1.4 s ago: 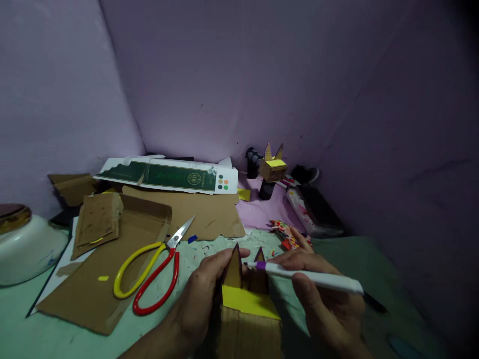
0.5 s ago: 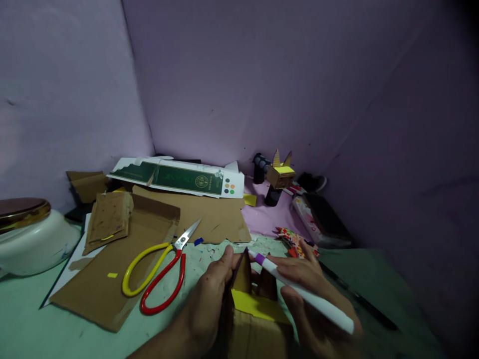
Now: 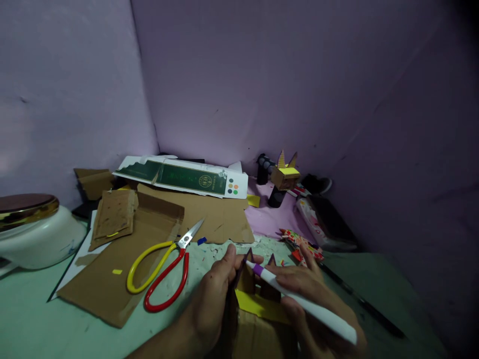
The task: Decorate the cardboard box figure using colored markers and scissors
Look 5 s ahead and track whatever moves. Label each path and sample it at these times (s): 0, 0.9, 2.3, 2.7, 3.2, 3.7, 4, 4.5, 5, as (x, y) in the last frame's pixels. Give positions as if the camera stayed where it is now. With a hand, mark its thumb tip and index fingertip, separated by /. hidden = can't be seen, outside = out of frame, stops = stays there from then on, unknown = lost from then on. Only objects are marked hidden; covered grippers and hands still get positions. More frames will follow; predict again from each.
white marker with purple band: (301, 300) (296, 307) (296, 310) (301, 307) (297, 319) (301, 314) stops
left hand: (249, 244)/(260, 266) (231, 245)/(264, 258) (234, 245)/(266, 263) (246, 263)/(262, 261) (241, 257)/(265, 265) stops
right hand: (279, 298)/(271, 286) (273, 307)/(268, 292) (273, 305)/(264, 299) (281, 300)/(274, 291) (275, 327)/(259, 315) (280, 311)/(274, 306) (277, 313)/(272, 311) (277, 313)/(269, 306) (275, 313)/(272, 311)

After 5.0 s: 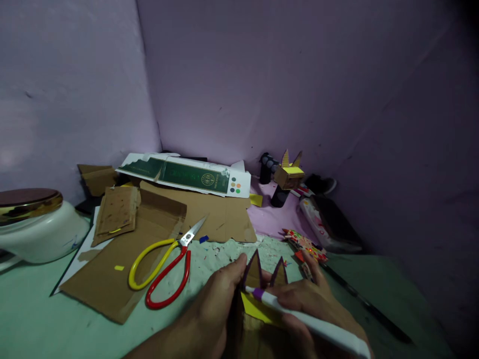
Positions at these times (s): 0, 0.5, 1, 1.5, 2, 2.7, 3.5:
cardboard box figure with pointed ears and yellow strip: (262, 322) (261, 318) (262, 314) (263, 313) (266, 313) (268, 330) (270, 325)
white marker with purple band: (307, 319) (309, 314) (310, 310) (310, 302) (322, 306) (331, 282) (397, 280)
left hand: (245, 256)/(270, 269) (245, 254)/(267, 264) (250, 252)/(272, 264) (252, 252)/(276, 263) (251, 257)/(275, 261) (249, 259)/(272, 268) (267, 267)/(273, 274)
right hand: (279, 314)/(276, 312) (281, 312)/(277, 307) (283, 310)/(272, 300) (286, 297)/(283, 277) (300, 307)/(298, 280) outside/(309, 284) (433, 283)/(357, 255)

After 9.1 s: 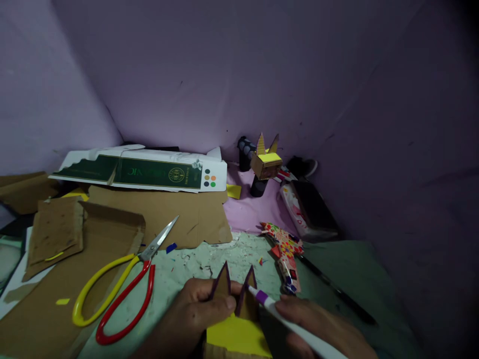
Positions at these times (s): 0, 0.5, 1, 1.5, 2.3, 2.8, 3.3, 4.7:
cardboard box figure with pointed ears and yellow strip: (236, 338) (236, 337) (237, 343) outside (217, 281) (212, 275) (214, 275) (251, 319)
white marker with purple band: hidden hidden hidden (293, 350) (329, 303) (287, 320) (256, 296) hidden
left hand: (244, 298)/(251, 297) (240, 292)/(247, 298) (235, 292)/(244, 287) (234, 357)/(242, 276) (217, 289)/(218, 246) (213, 278)/(216, 242) (214, 275)/(218, 240) outside/(236, 266)

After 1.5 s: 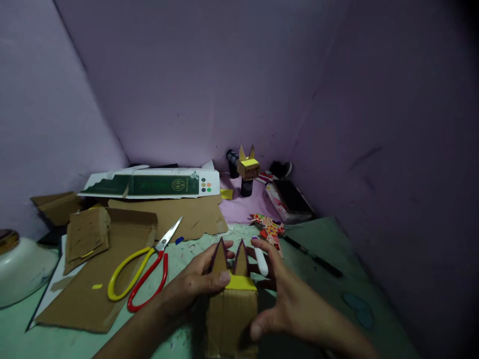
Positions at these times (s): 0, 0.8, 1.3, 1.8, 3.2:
cardboard box figure with pointed ears and yellow strip: (231, 305) (217, 249) (213, 246) (215, 249) (240, 262)
white marker with purple band: (260, 258) (284, 239) (264, 261) (248, 261) hidden
left hand: (228, 274)/(235, 245) (216, 248)/(216, 228) (213, 243)/(215, 226) (214, 242)/(216, 227) (229, 270)/(230, 236)
right hand: (245, 345)/(247, 242) (258, 250)/(266, 226) (259, 262)/(248, 249) (253, 281)/(235, 261) (260, 290)/(256, 234)

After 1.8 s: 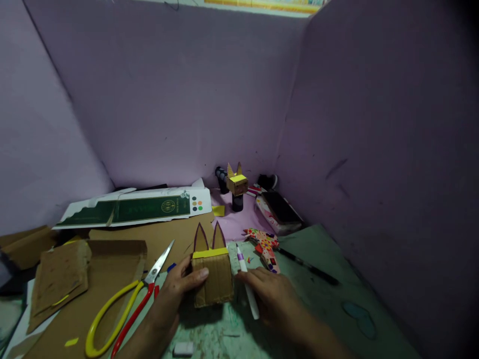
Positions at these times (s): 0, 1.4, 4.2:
cardboard box figure with pointed ears and yellow strip: (212, 273) (239, 285) (275, 259)
scissors with red and yellow handles: (141, 289) (141, 289) (197, 301)
left hand: (210, 267)/(211, 249) (228, 297)/(226, 257) (191, 320)/(202, 297)
right hand: (255, 305)/(234, 284) (262, 314)/(252, 252) (301, 248)/(283, 236)

